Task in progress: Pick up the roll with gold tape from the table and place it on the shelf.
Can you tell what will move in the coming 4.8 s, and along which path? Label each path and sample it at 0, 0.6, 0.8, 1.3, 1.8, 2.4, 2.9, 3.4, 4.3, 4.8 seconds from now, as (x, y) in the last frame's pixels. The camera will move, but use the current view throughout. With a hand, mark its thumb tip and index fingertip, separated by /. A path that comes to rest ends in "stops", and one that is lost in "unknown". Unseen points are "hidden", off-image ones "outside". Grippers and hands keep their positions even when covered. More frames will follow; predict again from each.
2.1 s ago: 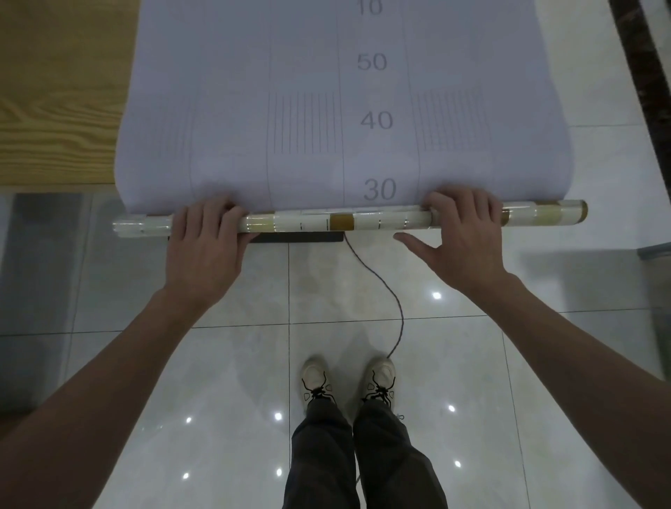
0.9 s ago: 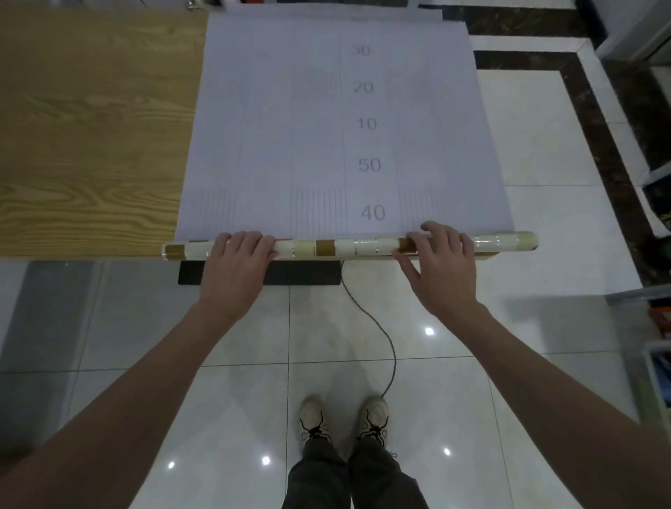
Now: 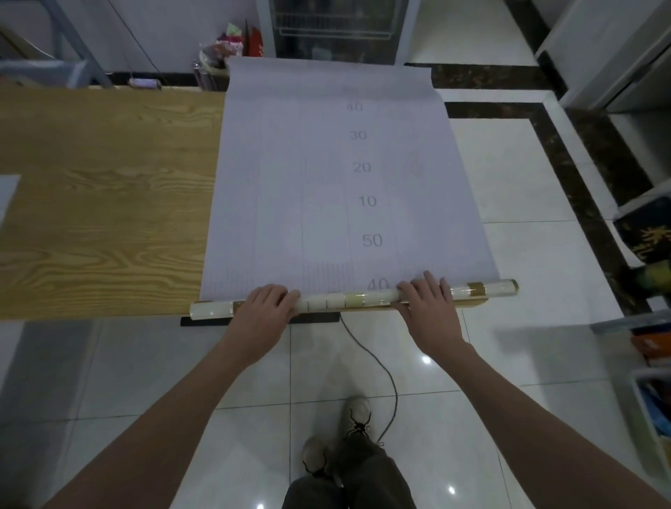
white roll with gold tape squares: (354, 300) (358, 297) (357, 295) (362, 290) (366, 288) (365, 282) (362, 281) (364, 284) (360, 296) (356, 293)
left hand: (290, 310)/(293, 295) (286, 302)/(295, 285) (290, 297)/(295, 279) (297, 299)/(289, 285) (300, 293)/(296, 278) (306, 287)/(300, 277) (288, 298)/(299, 280) (282, 305)/(302, 278) (295, 311)/(294, 295) (289, 311)/(293, 286)
right hand: (398, 302)/(404, 291) (399, 302)/(407, 291) (398, 302)/(408, 290) (403, 286)/(409, 282) (401, 287)/(407, 274) (399, 289)/(402, 276) (396, 285)/(398, 273) (405, 295)/(401, 277) (399, 305)/(400, 287) (395, 306)/(398, 281)

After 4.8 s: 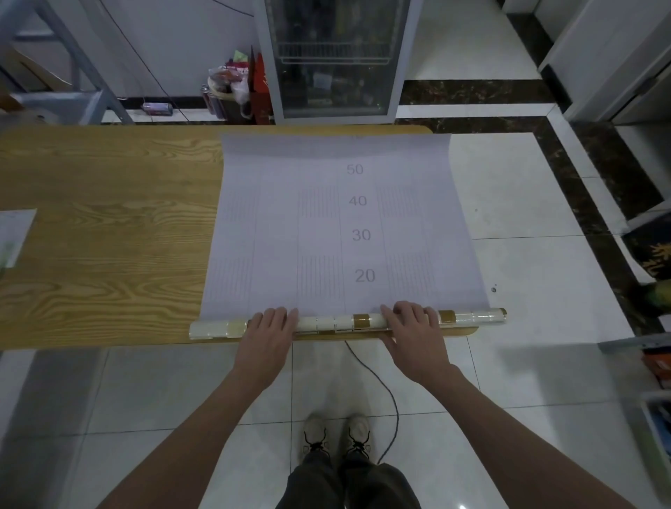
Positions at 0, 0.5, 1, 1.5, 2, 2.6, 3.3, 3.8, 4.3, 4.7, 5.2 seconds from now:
left hand: (282, 340)/(286, 315) (276, 340)/(284, 315) (295, 338)/(291, 324) (278, 339)/(288, 316) (279, 338)/(285, 321) (284, 348)/(283, 328) (269, 347)/(279, 327) (271, 350)/(281, 328) (273, 361)/(275, 329) (274, 354)/(275, 327) (254, 349)/(271, 320)
right hand: (384, 336)/(388, 311) (390, 338)/(393, 312) (387, 338)/(394, 314) (386, 329)/(393, 313) (390, 331)/(395, 314) (389, 334)/(391, 314) (392, 340)/(397, 318) (392, 340)/(398, 321) (401, 333)/(399, 315) (389, 340)/(390, 320) (390, 333)/(386, 311)

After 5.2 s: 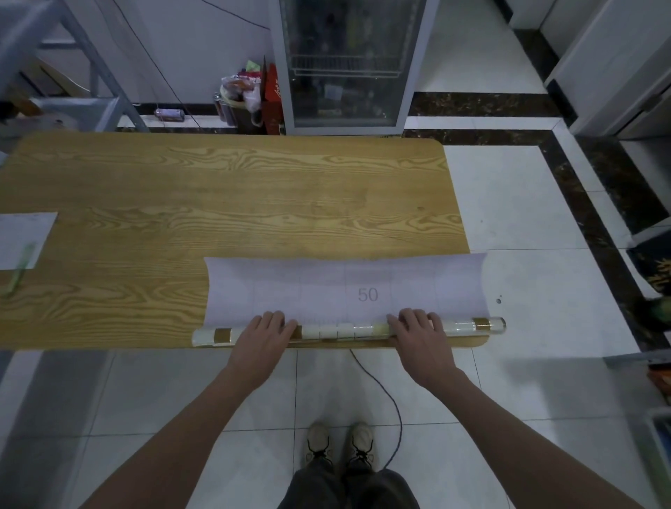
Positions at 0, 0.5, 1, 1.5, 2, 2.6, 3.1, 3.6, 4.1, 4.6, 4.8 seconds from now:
white roll with gold tape squares: (348, 331) (349, 329) (347, 331) (346, 332) (345, 330) (345, 326) (346, 325) (340, 309) (333, 187) outside outside
left hand: (266, 355)/(283, 327) (279, 345)/(285, 325) (276, 352)/(278, 328) (264, 353)/(274, 333) (260, 350)/(271, 330) (268, 342)/(278, 328) (277, 335)/(285, 318) (262, 336)/(273, 317) (240, 201)/(245, 186) outside outside
right hand: (400, 343)/(397, 321) (392, 340)/(396, 319) (391, 342)/(397, 323) (391, 338)/(399, 325) (389, 340)/(398, 322) (395, 343)/(390, 321) (389, 344)/(387, 333) (385, 325)/(383, 311) (392, 213)/(393, 191) outside outside

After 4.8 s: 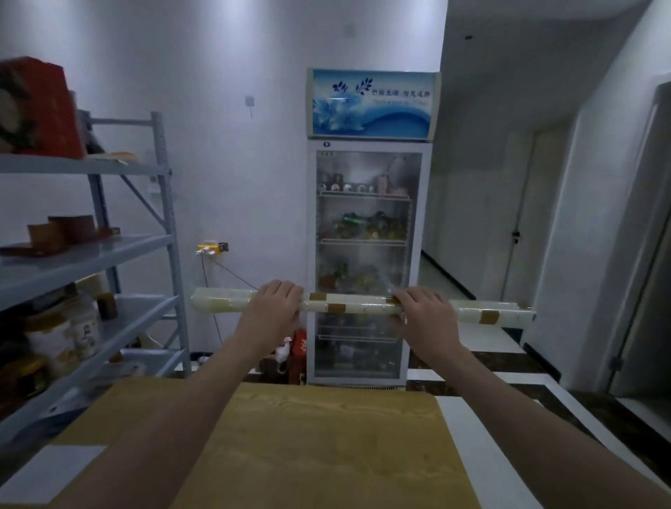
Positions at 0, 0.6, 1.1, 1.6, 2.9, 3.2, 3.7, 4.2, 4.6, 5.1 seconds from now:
white roll with gold tape squares: (360, 304) (413, 318) (670, 362) outside hidden hidden hidden hidden hidden hidden
left hand: (293, 317)/(297, 298) (347, 323)/(351, 307) (549, 342)/(556, 325) outside outside outside outside outside outside outside
right hand: (392, 318)/(398, 304) (453, 337)/(456, 322) outside unknown

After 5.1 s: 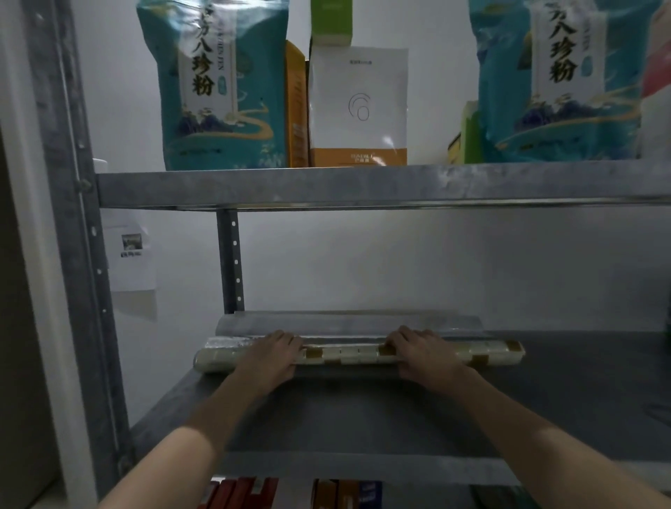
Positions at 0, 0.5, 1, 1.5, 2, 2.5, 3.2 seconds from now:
white roll with gold tape squares: (358, 354) (355, 363) (353, 360) (351, 360) (351, 364) (350, 366) (356, 358)
left hand: (296, 364)/(301, 341) (295, 369)/(299, 350) (293, 364)/(297, 345) (301, 365)/(301, 343) (300, 373)/(301, 344) (301, 377)/(303, 343) (303, 371)/(303, 337)
right hand: (400, 365)/(391, 339) (398, 364)/(386, 344) (408, 372)/(395, 350) (403, 370)/(396, 342) (404, 378)/(401, 346) (399, 381)/(397, 346) (395, 375)/(396, 340)

